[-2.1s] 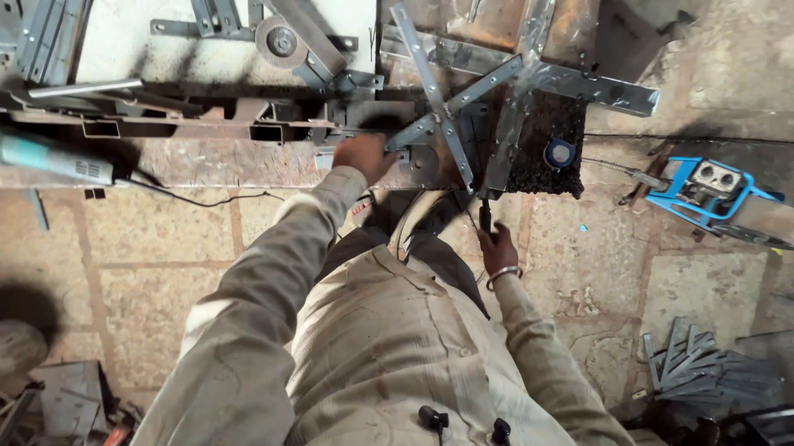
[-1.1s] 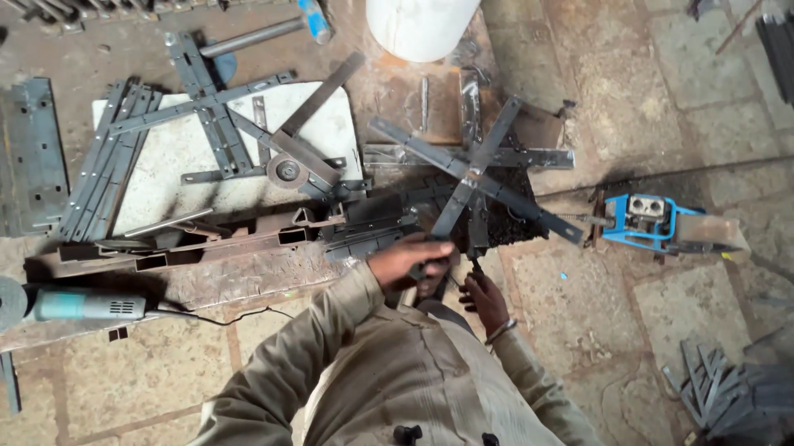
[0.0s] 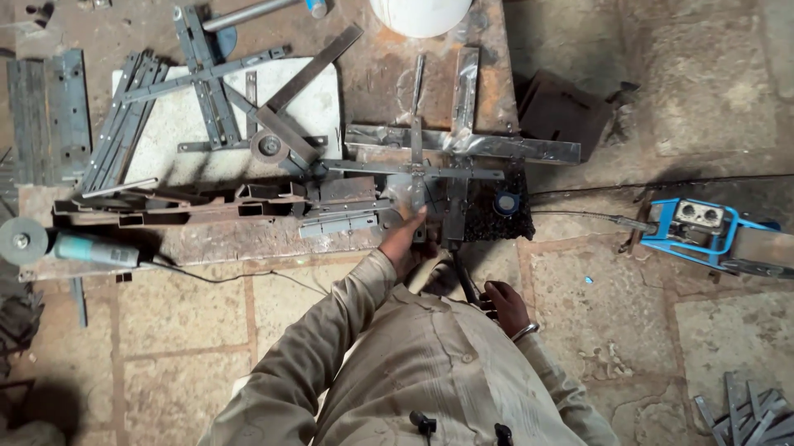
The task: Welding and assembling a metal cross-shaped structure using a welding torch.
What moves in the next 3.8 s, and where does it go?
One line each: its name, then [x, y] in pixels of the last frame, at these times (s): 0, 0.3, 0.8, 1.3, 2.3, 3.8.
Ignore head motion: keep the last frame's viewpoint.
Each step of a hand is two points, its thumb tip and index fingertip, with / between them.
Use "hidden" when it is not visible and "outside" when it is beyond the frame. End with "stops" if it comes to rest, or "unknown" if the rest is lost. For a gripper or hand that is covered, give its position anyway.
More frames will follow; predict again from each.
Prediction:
welded metal cross: [417, 171] [422, 166] [426, 169] [443, 175] [406, 161] [57, 245]
left hand: [425, 211]/[434, 220] [426, 229]/[440, 232] [443, 243]/[447, 255] [413, 248]/[414, 252] [292, 238]/[308, 217] [140, 304]/[173, 276]
right hand: [490, 283]/[485, 282] [476, 269]/[470, 273] [452, 242]/[442, 250] [464, 239]/[456, 246] [431, 223]/[423, 234] [209, 278]/[209, 284]

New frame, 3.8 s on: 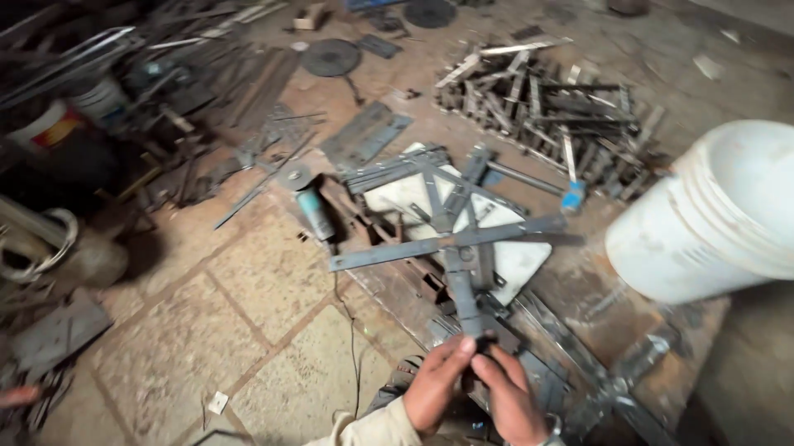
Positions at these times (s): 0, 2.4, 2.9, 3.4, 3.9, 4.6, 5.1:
left hand: [470, 344]/[493, 346] [310, 380]/[303, 393] [364, 322]/[363, 320] [528, 278]/[525, 270] [496, 165]/[480, 166] [506, 161]/[500, 150] [498, 169]/[488, 163]

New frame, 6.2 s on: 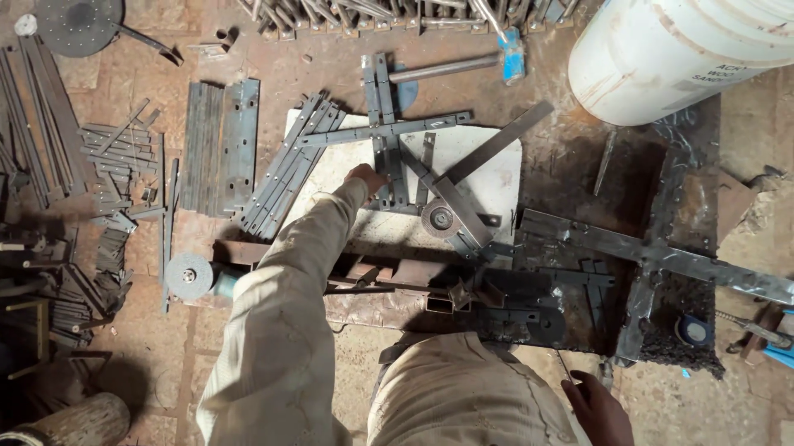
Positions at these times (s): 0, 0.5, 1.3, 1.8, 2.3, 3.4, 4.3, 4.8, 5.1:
long metal strip with holes: hidden hidden [281, 176] [289, 187] [293, 180] [286, 150] [663, 391] [707, 428] [710, 386]
left hand: [390, 177]/[376, 188] [392, 197]/[381, 201] [286, 193]/[275, 186] [301, 223]/[287, 215] [309, 231]/[296, 225] [272, 202]/[271, 195] [594, 377]/[575, 364] [648, 408]/[611, 387] [634, 347]/[616, 342]
right hand: [567, 381]/[576, 376] [575, 389]/[584, 381] [556, 364]/[562, 350] [585, 393]/[594, 381] [590, 391]/[598, 377] [602, 400]/[611, 387] [738, 440]/[738, 398] outside/[793, 442] outside

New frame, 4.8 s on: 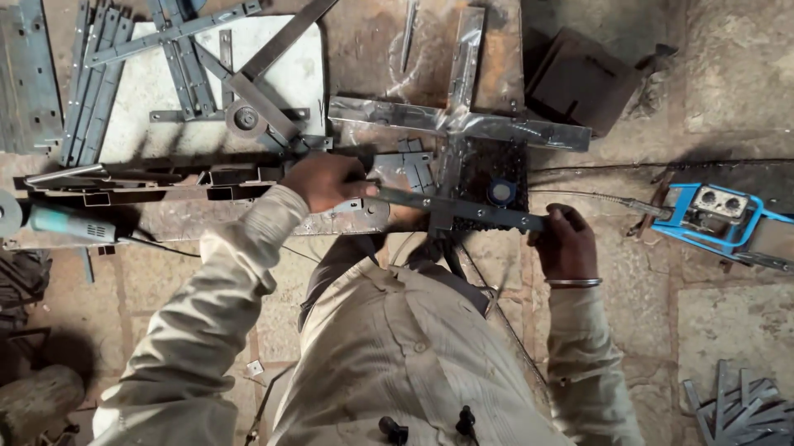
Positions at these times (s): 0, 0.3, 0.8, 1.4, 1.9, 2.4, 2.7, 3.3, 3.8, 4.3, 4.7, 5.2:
long metal strip with holes: [454, 208] [454, 169] [441, 142] [458, 109] [466, 100] [467, 100] [462, 99] [439, 86] stops
short metal strip: hidden hidden hidden hidden hidden hidden hidden hidden [388, 121] [377, 124] [402, 163] [407, 168]
left hand: [377, 195]/[362, 190] [360, 143]/[359, 146] [353, 103]/[356, 112] [378, 93]/[378, 88] [386, 101]/[376, 85] [390, 107]/[375, 87] [383, 108]/[368, 84] [406, 146]/[398, 126] [309, 222]/[305, 209] [320, 206]/[318, 200] [393, 131]/[396, 135] [379, 121]/[391, 135]
right hand: [554, 212]/[548, 207] [566, 191]/[559, 191] [551, 163]/[537, 161] [534, 127]/[541, 116] [543, 128]/[562, 114] [532, 138]/[554, 116] [530, 139]/[556, 112] [495, 147]/[515, 123] [385, 136]/[382, 123] [380, 140]/[388, 131] [415, 185]/[415, 182] [432, 199]/[429, 205]

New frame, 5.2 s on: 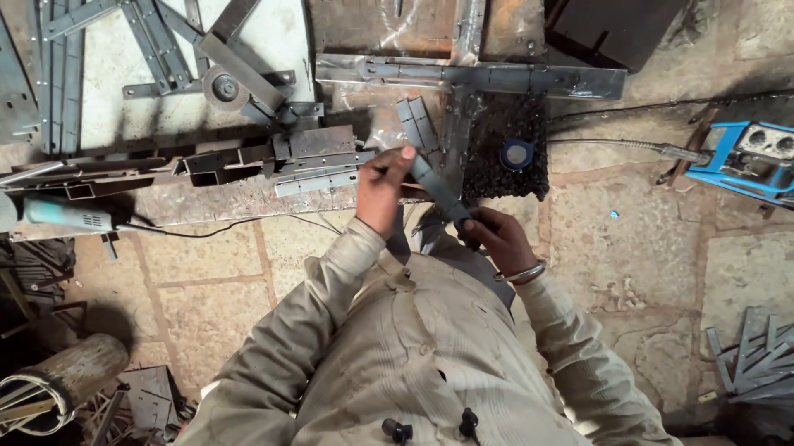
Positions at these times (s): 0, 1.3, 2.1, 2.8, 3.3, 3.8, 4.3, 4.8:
short metal strip: [440, 193] [468, 150] [460, 150] stops
left hand: [409, 152]/[422, 161] [397, 183]/[393, 185] [408, 197]/[405, 198] [408, 200]/[404, 201] [432, 223]/[429, 213] [428, 231]/[426, 223] [447, 193]/[428, 190] [453, 188]/[431, 191]
right hand: [467, 222]/[463, 225] [469, 185]/[468, 185] [450, 200]/[474, 154] [457, 190]/[473, 158] [445, 184]/[477, 177] [444, 181]/[476, 176] [445, 146]/[473, 140] [451, 148]/[472, 142]

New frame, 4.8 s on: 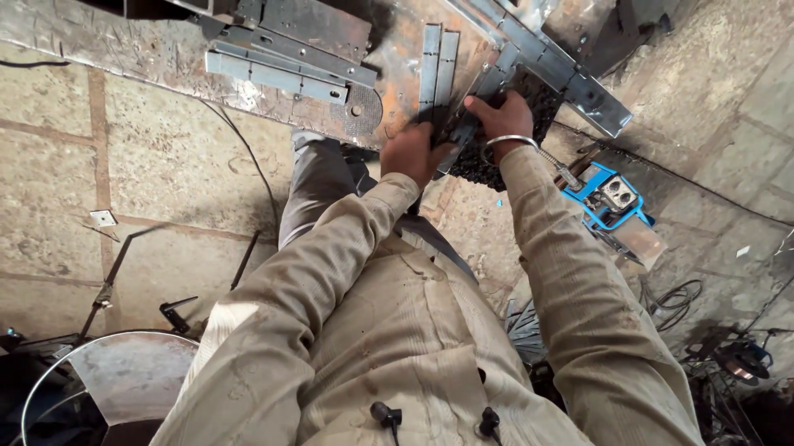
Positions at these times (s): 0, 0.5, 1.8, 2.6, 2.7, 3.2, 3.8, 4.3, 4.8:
left hand: [458, 148]/[427, 140] [455, 144]/[432, 134] [452, 148]/[441, 138] [456, 166]/[452, 133] [458, 169]/[456, 136] [446, 161]/[438, 134] [464, 146]/[441, 125] [461, 148]/[441, 126] [455, 146]/[444, 131]
right hand: [467, 100]/[485, 100] [464, 107]/[491, 108] [464, 115]/[499, 86] [472, 98]/[493, 103] [471, 97]/[492, 102] [481, 103]/[494, 105] [483, 106]/[491, 113] [472, 103]/[485, 111] [474, 97]/[474, 102]

